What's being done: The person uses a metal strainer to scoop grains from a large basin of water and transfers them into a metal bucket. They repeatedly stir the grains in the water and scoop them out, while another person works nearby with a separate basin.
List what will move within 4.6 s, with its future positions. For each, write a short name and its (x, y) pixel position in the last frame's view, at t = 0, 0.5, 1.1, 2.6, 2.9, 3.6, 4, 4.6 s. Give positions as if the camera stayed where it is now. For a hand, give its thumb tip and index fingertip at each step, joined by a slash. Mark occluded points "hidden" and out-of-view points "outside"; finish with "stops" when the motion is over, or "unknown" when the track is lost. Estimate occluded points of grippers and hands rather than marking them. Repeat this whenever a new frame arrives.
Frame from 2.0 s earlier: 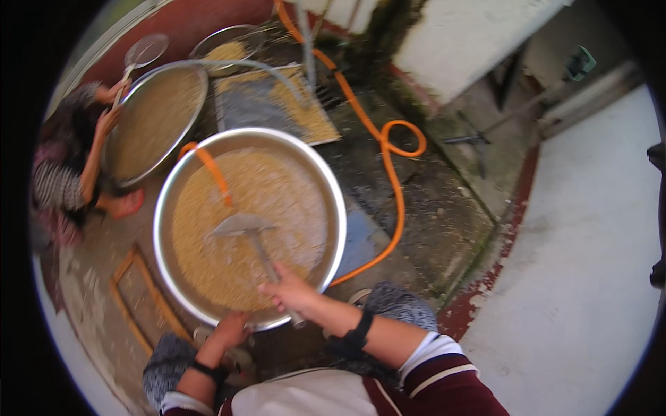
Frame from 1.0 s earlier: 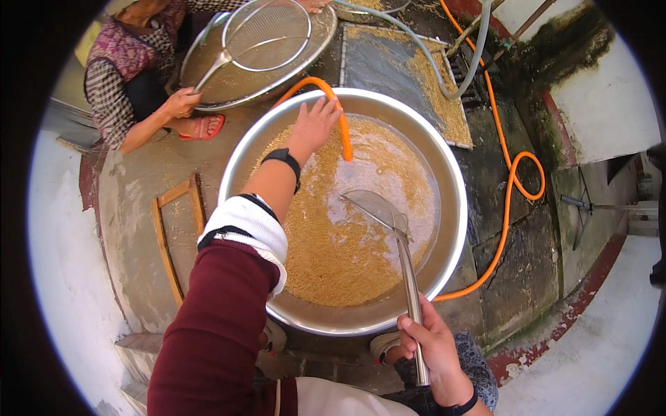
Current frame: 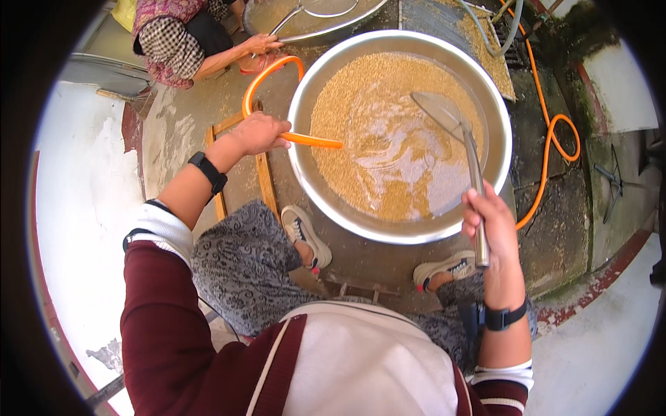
long-handled metal mesh strainer: (458, 125) (475, 128) (503, 125) (433, 113) (432, 82) (403, 115) (376, 53) (384, 143)
orange water hose: (285, 136) (333, 194) (401, 191) (348, 216) stops
left hand: (290, 147)/(281, 134) (344, 186)/(331, 175) (398, 201)/(401, 172) (358, 234)/(358, 215) stops
right hand: (473, 188)/(470, 186) (489, 173)/(486, 177) (514, 184)/(510, 185) (478, 188)/(481, 157) (481, 168)/(483, 130) (477, 180)/(456, 142) (430, 115)/(417, 80) (471, 195)/(441, 168)

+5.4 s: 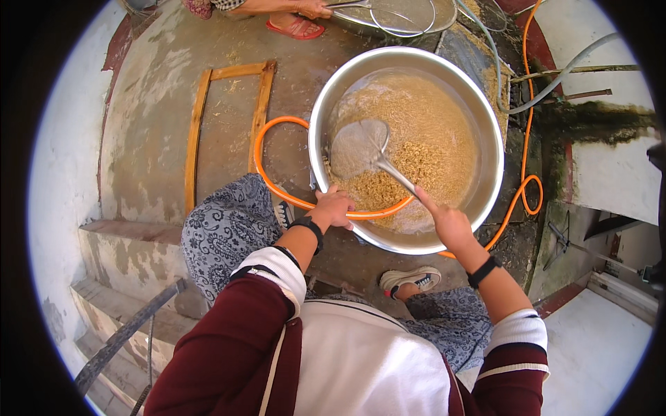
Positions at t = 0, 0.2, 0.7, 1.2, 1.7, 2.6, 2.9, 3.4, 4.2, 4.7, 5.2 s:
long-handled metal mesh strainer: (373, 156) (398, 177) (480, 119) (434, 116) (470, 133) (445, 139) (416, 123) (434, 188) (432, 130) (449, 174) (392, 165)
right hand: (443, 214)/(420, 188) (472, 235)/(453, 208) (490, 199)/(503, 172) (444, 191)/(454, 159) (484, 218)/(496, 187) (425, 187)/(440, 175) (417, 210)/(435, 178) (439, 274)/(450, 239) (437, 202)/(445, 171) (482, 247)/(478, 215) (435, 227)/(430, 202)

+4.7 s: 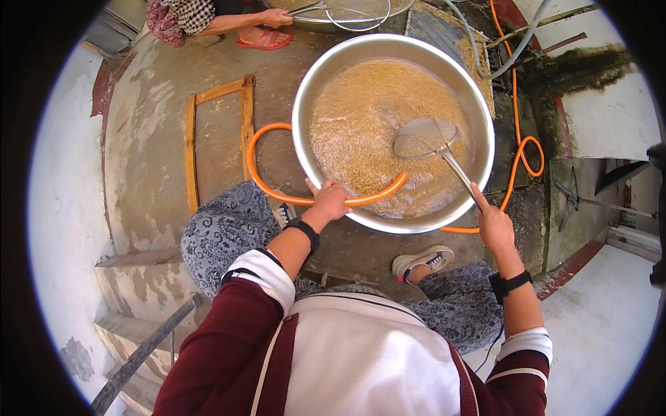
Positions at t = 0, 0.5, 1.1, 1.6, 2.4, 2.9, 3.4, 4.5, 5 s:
long-handled metal mesh strainer: (435, 146) (377, 148) (467, 174) (401, 167) (404, 173) (413, 122) (419, 173) (406, 178) (398, 120)
orange water hose: (350, 202) (349, 202) (347, 174) (323, 123) (317, 97) (316, 91) (323, 88) (325, 88) (318, 87)
left hand: (349, 213)/(347, 203) (350, 209)/(348, 201) (347, 181)/(347, 177) (321, 130)/(320, 122) (314, 99)/(313, 96) (314, 94)/(314, 91) (318, 91)/(315, 89) (321, 92)/(319, 85) (315, 88)/(313, 84)
right hand: (484, 214)/(473, 181) (432, 202)/(422, 177) (503, 247)/(506, 220) (431, 236)/(435, 212) (446, 238)/(446, 212) (417, 192)/(431, 168) (427, 249)/(439, 227) (425, 265)/(435, 234) (412, 196)/(422, 170)

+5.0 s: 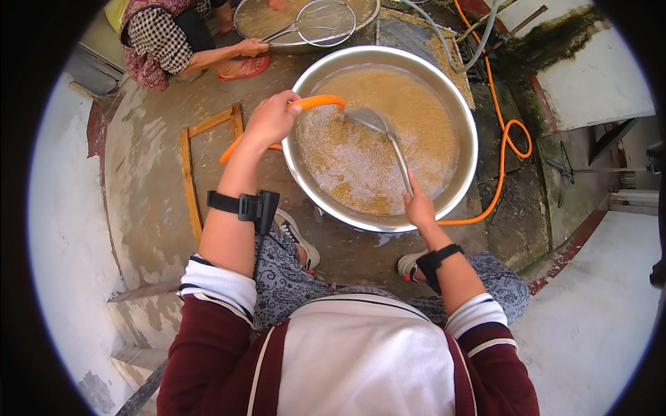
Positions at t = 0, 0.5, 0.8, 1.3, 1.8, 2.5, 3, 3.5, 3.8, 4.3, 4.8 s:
long-handled metal mesh strainer: (381, 125) (357, 112) (371, 154) (453, 123) (446, 175) (438, 112) (445, 184) (399, 168) (405, 104) (451, 144) (414, 195)
right hand: (405, 194)/(411, 168) (393, 167)/(386, 141) (429, 207)/(414, 182) (465, 191)/(473, 167) (433, 226)/(438, 216) (454, 183)/(461, 152) (438, 233)/(443, 219) (417, 222)/(419, 205) (431, 182)/(440, 149) (456, 183)/(461, 158) (429, 232)/(428, 223)

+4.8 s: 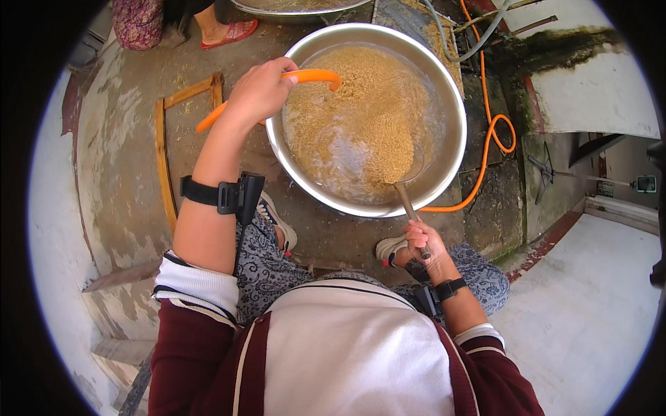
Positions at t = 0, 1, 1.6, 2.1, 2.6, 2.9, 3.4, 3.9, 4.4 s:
long-handled metal mesh strainer: (400, 181) (441, 142) (396, 162) (368, 66) (379, 130) (412, 138) (404, 92) (387, 67) (372, 98)
orange water hose: (296, 76) (295, 78) (299, 77) (290, 78) (289, 75) (291, 76) (290, 74) (284, 72) (280, 67)
left hand: (292, 78)/(289, 72) (291, 79)/(289, 73) (297, 78)/(295, 74) (288, 78)/(287, 72) (287, 77)/(285, 71) (295, 81)/(290, 73) (292, 83)/(285, 73) (282, 79)/(276, 74) (278, 74)/(271, 70)
right hand: (414, 220)/(412, 210) (436, 192)/(446, 171) (412, 219)/(411, 205) (406, 141)/(402, 107) (430, 201)/(417, 168) (459, 214)/(454, 181) (412, 161)/(420, 130) (421, 131)/(418, 98) (426, 162)/(412, 129)

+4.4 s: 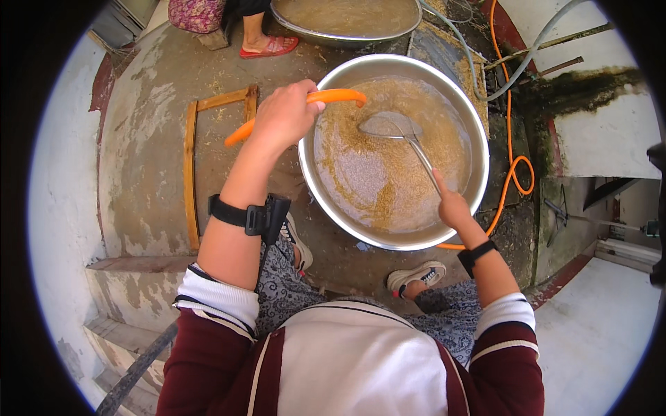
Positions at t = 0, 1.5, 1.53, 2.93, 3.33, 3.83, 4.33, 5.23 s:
long-handled metal mesh strainer: (402, 133) (362, 166) (365, 170) (372, 167) (395, 162) (389, 181) (372, 173) (428, 161)
right hand: (447, 201)/(437, 168) (435, 217)/(408, 194) (440, 222)/(413, 199) (392, 231)/(400, 210) (425, 242)/(434, 215) (420, 259)/(425, 231) (400, 241)/(405, 217) (441, 247)/(437, 231)

